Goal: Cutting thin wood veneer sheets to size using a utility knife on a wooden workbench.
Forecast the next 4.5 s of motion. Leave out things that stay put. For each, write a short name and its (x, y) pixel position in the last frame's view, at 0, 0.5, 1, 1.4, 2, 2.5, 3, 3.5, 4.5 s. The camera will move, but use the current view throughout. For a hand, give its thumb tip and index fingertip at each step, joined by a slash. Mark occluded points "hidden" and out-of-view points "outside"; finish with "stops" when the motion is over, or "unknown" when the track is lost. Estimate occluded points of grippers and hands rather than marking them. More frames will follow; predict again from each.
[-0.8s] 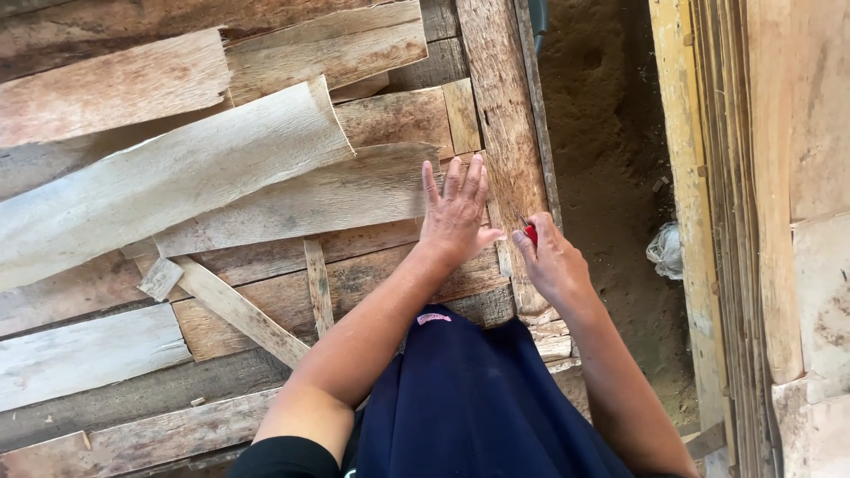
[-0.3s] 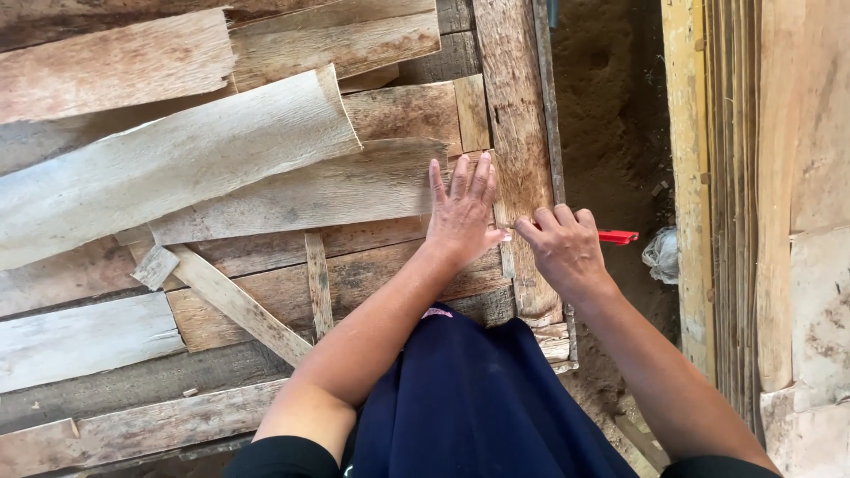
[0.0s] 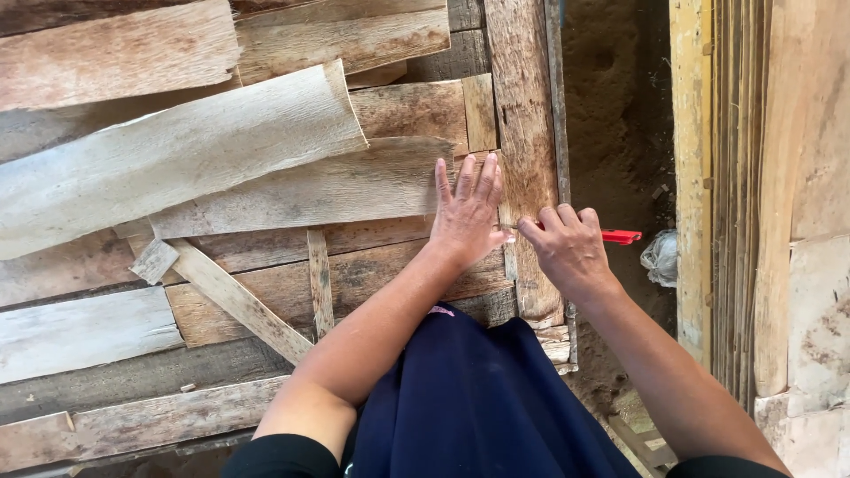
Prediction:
red utility knife: (607, 236) (605, 238) (604, 235) (608, 234) (546, 283) (542, 275) (558, 324) (481, 304) hidden
small narrow veneer strip: (506, 223) (506, 223) (506, 223) (506, 223) (506, 223) (517, 226) (520, 312) (452, 311) (443, 273)
left hand: (509, 235)/(497, 171) (508, 235)/(498, 171) (508, 235)/(496, 171) (507, 235)/(497, 174) (499, 236)/(496, 173) (474, 250)/(530, 212) (496, 323)/(497, 315) (438, 318)/(444, 309) (423, 278)/(416, 276)
right hand: (540, 232)/(532, 229) (542, 233)/(531, 229) (539, 232)/(530, 227) (546, 232)/(537, 227) (500, 262)/(521, 256) (520, 289)/(527, 288) (534, 319)/(535, 301) (467, 305)/(471, 295) (431, 304)/(439, 300)

